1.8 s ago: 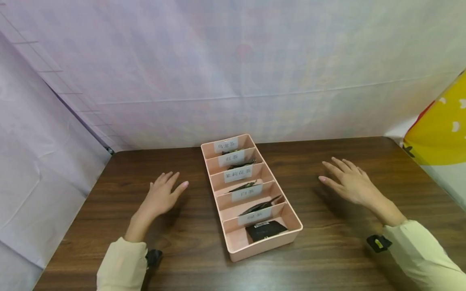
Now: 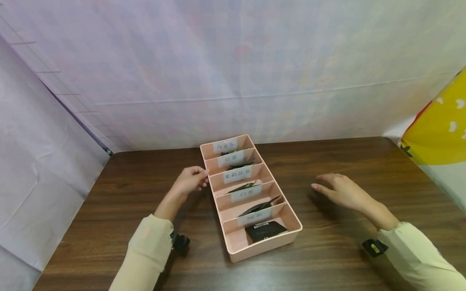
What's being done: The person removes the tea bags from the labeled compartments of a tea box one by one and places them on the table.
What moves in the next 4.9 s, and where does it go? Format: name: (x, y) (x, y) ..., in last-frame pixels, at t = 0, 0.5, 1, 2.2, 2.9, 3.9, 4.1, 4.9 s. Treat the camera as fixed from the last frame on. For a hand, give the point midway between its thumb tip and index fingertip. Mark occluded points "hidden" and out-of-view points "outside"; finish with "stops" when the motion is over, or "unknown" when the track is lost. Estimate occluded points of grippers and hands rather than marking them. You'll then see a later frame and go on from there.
black and orange tea bag: (266, 231) (266, 231) (266, 231) (266, 231) (267, 233) (272, 233) (271, 226) (285, 194)
right hand: (318, 180) (310, 181) (297, 198) (284, 229) (287, 233) (289, 224) (291, 216) (307, 184)

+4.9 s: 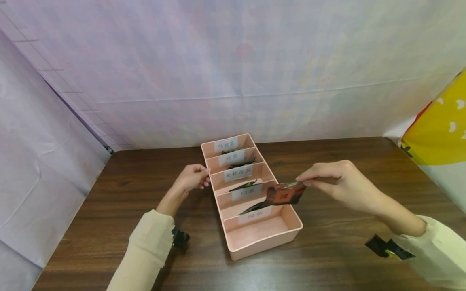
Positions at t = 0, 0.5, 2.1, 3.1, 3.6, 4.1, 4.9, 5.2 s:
black and orange tea bag: (285, 193) (301, 175) (306, 187) (304, 192) (301, 191) (295, 185) (287, 171) (284, 167)
right hand: (308, 182) (323, 163) (322, 170) (316, 190) (312, 194) (307, 188) (297, 173) (294, 169)

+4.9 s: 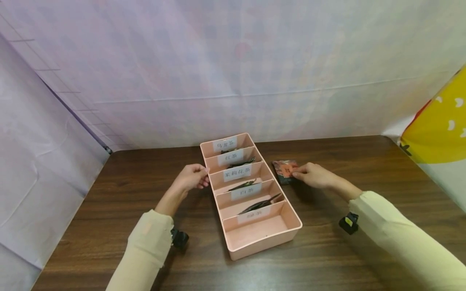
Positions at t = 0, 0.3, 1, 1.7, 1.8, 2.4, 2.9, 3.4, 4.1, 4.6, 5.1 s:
black and orange tea bag: (286, 171) (283, 166) (279, 159) stops
right hand: (297, 172) (294, 168) (289, 161) (288, 160) (289, 159) (289, 159) (289, 156) (289, 158) (282, 174) (276, 191) (273, 200)

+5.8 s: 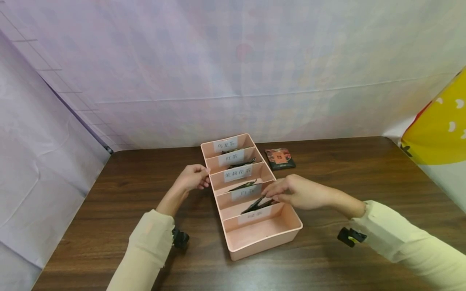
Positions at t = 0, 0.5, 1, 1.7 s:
teal and white tea bag: (253, 205) (252, 202) (254, 198) (259, 183)
right hand: (273, 196) (275, 191) (276, 184) (284, 166)

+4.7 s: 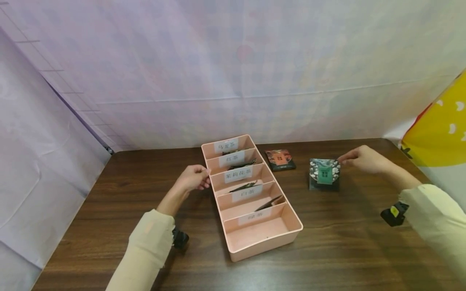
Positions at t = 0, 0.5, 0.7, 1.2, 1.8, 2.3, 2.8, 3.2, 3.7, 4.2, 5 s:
teal and white tea bag: (324, 175) (321, 179) (321, 179) (321, 179) (319, 176) (315, 169) (311, 164) (308, 160) stops
right hand: (344, 161) (340, 166) (336, 172) (329, 181) (327, 179) (324, 171) (321, 166) (319, 161) (317, 159) (317, 158) (319, 154)

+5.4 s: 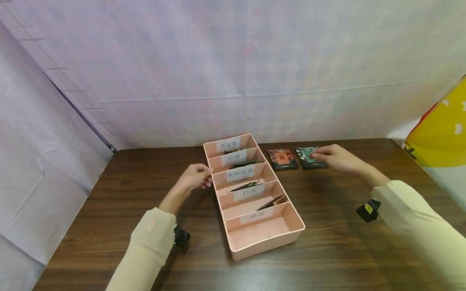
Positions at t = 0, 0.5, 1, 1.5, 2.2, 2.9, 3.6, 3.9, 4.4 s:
green and brown tea bag: (271, 202) (271, 202) (271, 202) (271, 202) (270, 203) (269, 202) (268, 197) (267, 188) (271, 177)
right hand: (315, 154) (304, 164) (294, 180) (291, 191) (288, 196) (288, 194) (290, 184) (293, 177) (300, 168)

